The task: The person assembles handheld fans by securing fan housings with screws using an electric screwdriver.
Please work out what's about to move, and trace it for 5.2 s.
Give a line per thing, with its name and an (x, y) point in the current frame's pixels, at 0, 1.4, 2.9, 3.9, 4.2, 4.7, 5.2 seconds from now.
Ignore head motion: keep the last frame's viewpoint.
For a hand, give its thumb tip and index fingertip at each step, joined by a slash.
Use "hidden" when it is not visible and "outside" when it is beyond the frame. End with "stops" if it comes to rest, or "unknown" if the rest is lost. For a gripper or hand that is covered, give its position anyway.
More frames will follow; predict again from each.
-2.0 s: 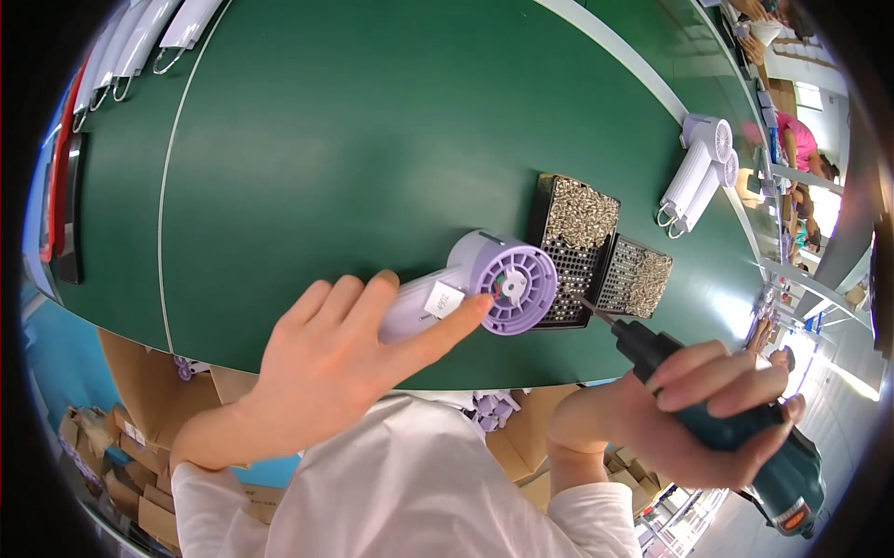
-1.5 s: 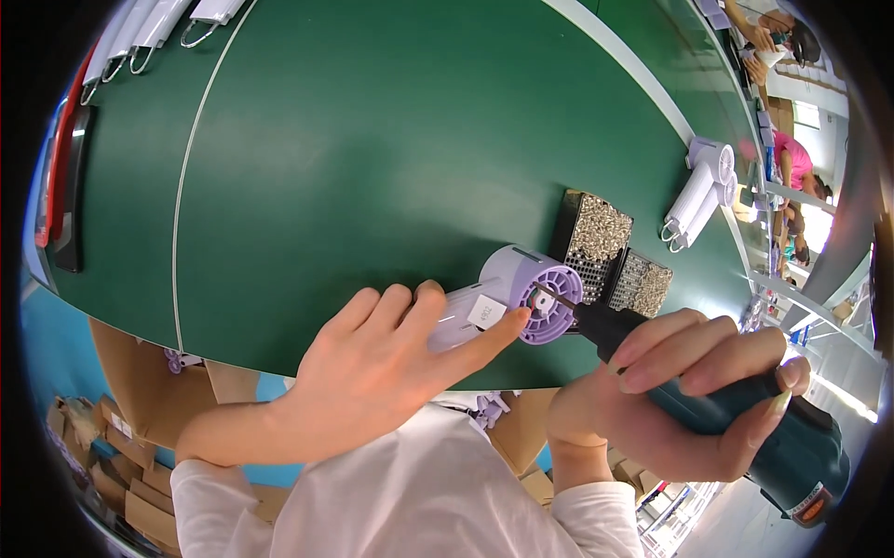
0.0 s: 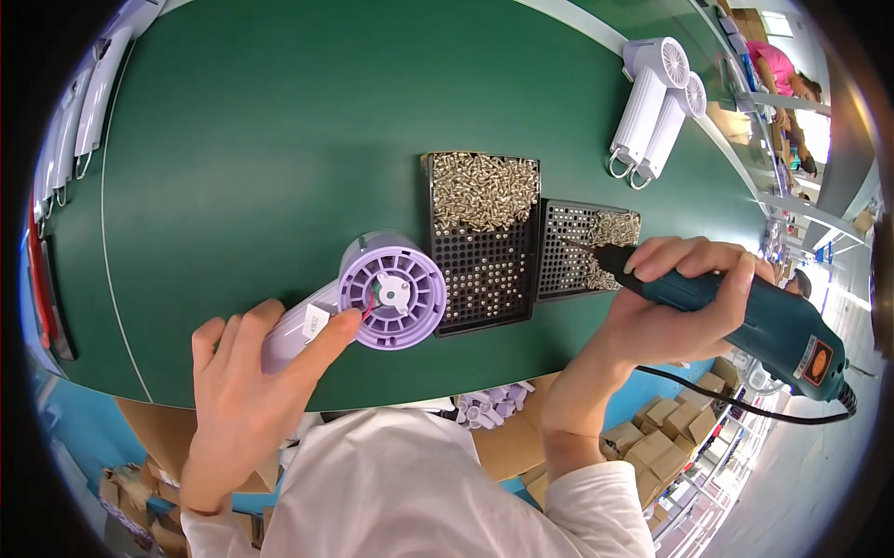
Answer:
teal electric screwdriver: (733, 307) (660, 508) (750, 345) (740, 326) (726, 325) (716, 319) (626, 468)
lavender handheld fan: (332, 314) (351, 310) (155, 30) (101, 136) stops
lavender handheld fan: (645, 100) (645, 100) (645, 100) (623, 34) (413, 6) (347, 163) (354, 164)
left hand: (299, 362)/(344, 314) (295, 359)/(356, 308) (182, 73)/(166, 5) (643, 62)/(593, 31) outside/(438, 32) (380, 224)/(386, 183) (398, 232)/(395, 172)
right hand: (749, 265)/(746, 250) outside/(789, 493) (771, 310)/(774, 300) (760, 302)/(768, 272) (736, 282)/(739, 242) (708, 260)/(708, 246) (706, 514)/(731, 432)

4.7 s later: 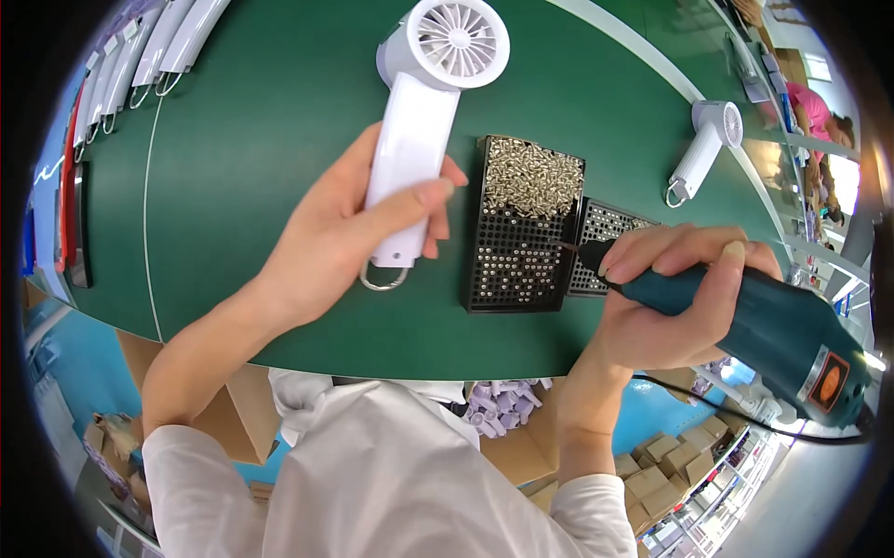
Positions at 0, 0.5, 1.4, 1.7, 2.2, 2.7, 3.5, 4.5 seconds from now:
teal electric screwdriver: (740, 314) (660, 432) (681, 379) (697, 364) (691, 365) (685, 373) (575, 461) (720, 339)
lavender handheld fan: (420, 126) (420, 131) (424, 136) (428, 142) (424, 140) (418, 133) (411, 126) (342, 234)
left hand: (439, 189)/(447, 157) (456, 199)/(457, 149) (456, 205)/(452, 158) (464, 216)/(456, 163) (464, 221)/(455, 170) (457, 195)/(453, 158) (447, 183)/(440, 138) (321, 282)/(329, 198)
right hand: (735, 256)/(736, 246) (736, 484)/(763, 387) (774, 426)/(786, 329) (775, 403)/(788, 320) (774, 392)/(787, 316) (771, 402)/(786, 325) (584, 496)/(646, 414) (748, 306)/(757, 268)

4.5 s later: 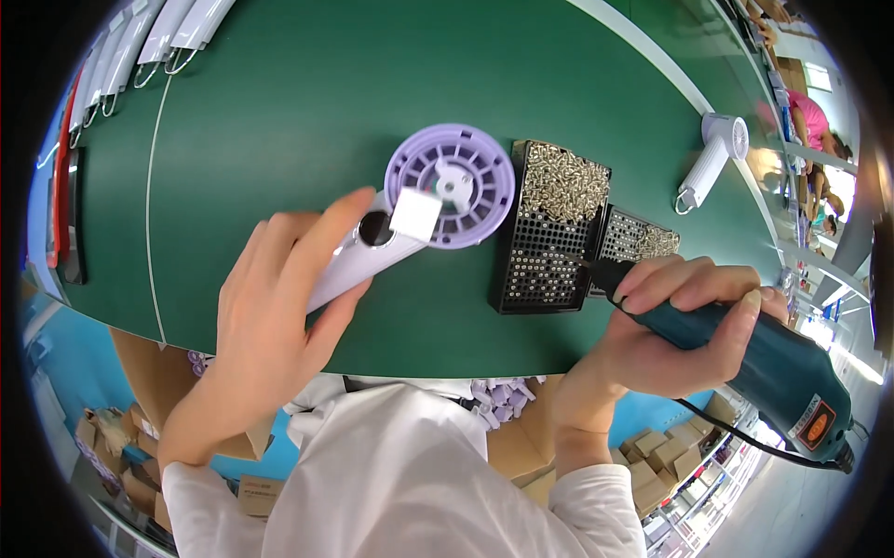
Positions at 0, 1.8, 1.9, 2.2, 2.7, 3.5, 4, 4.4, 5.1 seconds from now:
teal electric screwdriver: (733, 342) (686, 456) (686, 456) (616, 458) (586, 512) (699, 370) (702, 452) (665, 457) (707, 357)
lavender handheld fan: (384, 234) (410, 268) (412, 268) (406, 269) (403, 266) (394, 265) (408, 295) (411, 295) (397, 291)
left hand: (345, 281)/(364, 194) (345, 315)/(431, 272) (346, 316)/(433, 272) (351, 316)/(434, 268) (343, 315)/(424, 259) (333, 304)/(407, 259) (347, 327)/(431, 292) (354, 335)/(436, 297) (343, 324)/(416, 284)
right hand: (758, 314)/(767, 282) (768, 535)/(815, 433) (767, 537)/(817, 429) (667, 511)/(715, 384) outside/(683, 477) (716, 330)/(734, 293) (769, 530)/(808, 438) outside/(799, 457) (815, 378)/(815, 308)

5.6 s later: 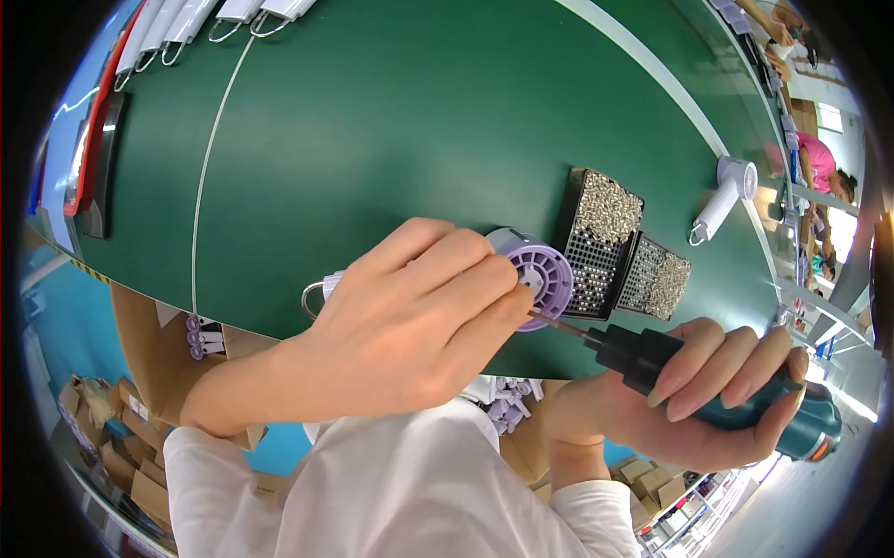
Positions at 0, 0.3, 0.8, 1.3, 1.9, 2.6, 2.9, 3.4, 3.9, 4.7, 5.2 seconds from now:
teal electric screwdriver: (719, 395) (697, 455) (717, 416) (693, 358) (723, 435) (756, 385) (750, 383) (758, 365) (750, 370) (728, 351) (704, 382)
lavender handheld fan: (468, 279) (472, 282) (466, 287) (471, 288) (477, 285) outside outside stops
lavender handheld fan: (724, 198) (724, 198) (724, 198) (724, 198) (724, 198) (724, 198) (724, 198) (734, 183) (620, 100) (536, 145) (538, 152)
left hand: (499, 320)/(516, 290) (496, 335)/(528, 274) (413, 314)/(496, 285) (421, 320)/(494, 285) (418, 324)/(492, 273) outside (638, 68)/(639, 38) (722, 193)/(711, 151) (611, 126)/(591, 97) (554, 205)/(544, 156) (557, 208)/(549, 158)
right hand: (796, 413)/(805, 358) (753, 511)/(782, 445) (788, 476)/(815, 378) (752, 359)/(743, 277) (682, 429)/(727, 341) (777, 375)/(785, 354) (766, 378)/(775, 360) (774, 355)/(777, 334) (771, 358)/(780, 324) (744, 332)/(754, 299) (767, 418)/(773, 348)

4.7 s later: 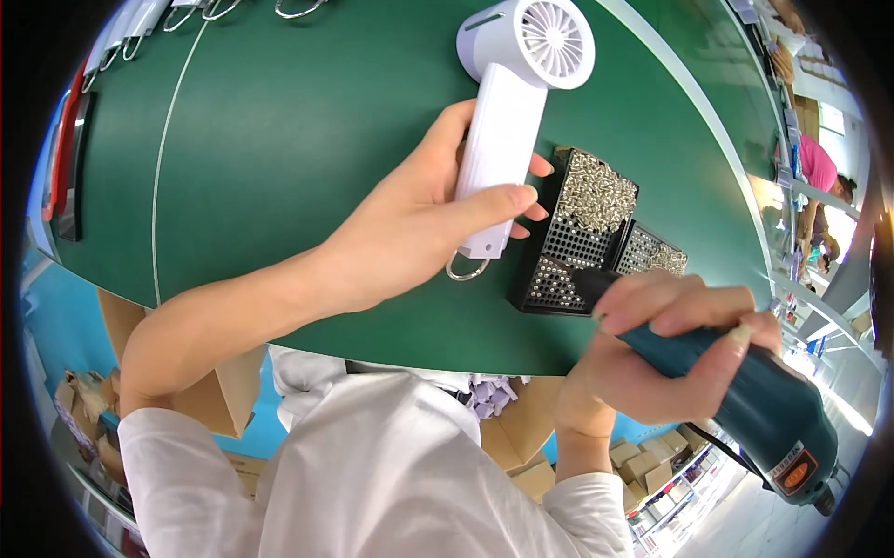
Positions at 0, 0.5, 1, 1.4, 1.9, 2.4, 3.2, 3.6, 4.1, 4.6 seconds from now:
teal electric screwdriver: (726, 374) (695, 414) (672, 429) (643, 434) (648, 465) (729, 370) (704, 468) (686, 463) (642, 486) (723, 396)
lavender handheld fan: (508, 119) (513, 128) (509, 124) (510, 116) (498, 109) (438, 224) (425, 267) (424, 268) (428, 267) (416, 259)
left hand: (531, 190)/(523, 132) (535, 193)/(530, 135) (533, 198)/(523, 134) (532, 196)/(525, 128) (524, 190)/(514, 122) (374, 268)/(418, 183) (360, 305)/(454, 267) (367, 300)/(466, 265) (369, 303)/(467, 264) (355, 298)/(437, 258)
right hand: (747, 354)/(761, 314) (761, 462)/(780, 386) (723, 464)/(753, 379) (680, 500)/(721, 427) outside/(717, 524) (755, 341)/(761, 317) (755, 546)/(799, 452) (751, 520)/(790, 425) (625, 514)/(701, 428) (769, 424)/(798, 368)

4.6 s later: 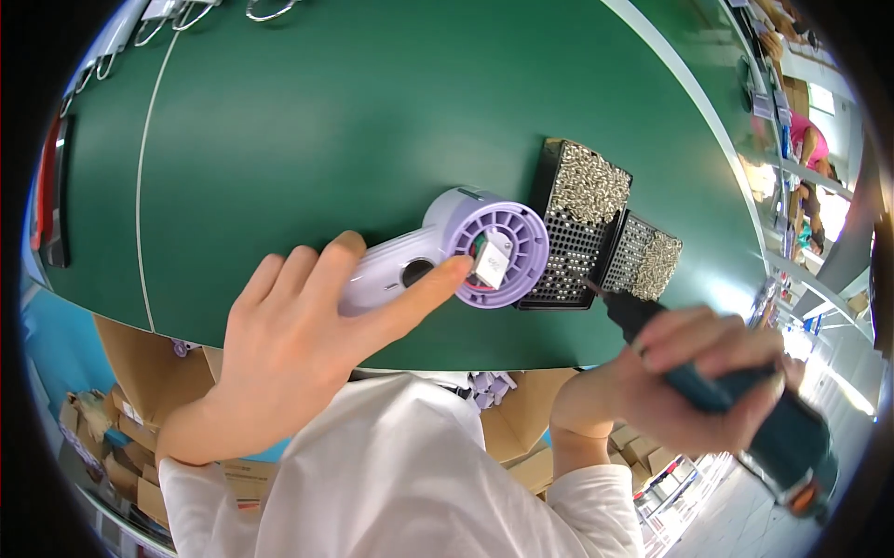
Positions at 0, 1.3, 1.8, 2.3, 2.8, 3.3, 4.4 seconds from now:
teal electric screwdriver: (726, 391) (687, 463) (679, 441) (700, 463) (730, 362) (735, 378) (731, 418)
lavender handheld fan: (411, 265) (437, 294) (441, 296) (440, 296) (421, 284) (428, 286) (436, 285)
left hand: (349, 305)/(431, 260) (375, 332)/(461, 296) (384, 337)/(467, 300) (373, 333)/(470, 298) (361, 319)/(456, 285) (373, 320)/(462, 283) (375, 323)/(475, 285)
right hand: (772, 418)/(800, 364) (745, 556)/(798, 461) (724, 466)/(749, 374) (738, 543)/(779, 480) (766, 344)/(774, 318) (779, 390)/(790, 342) (736, 402)/(759, 360)

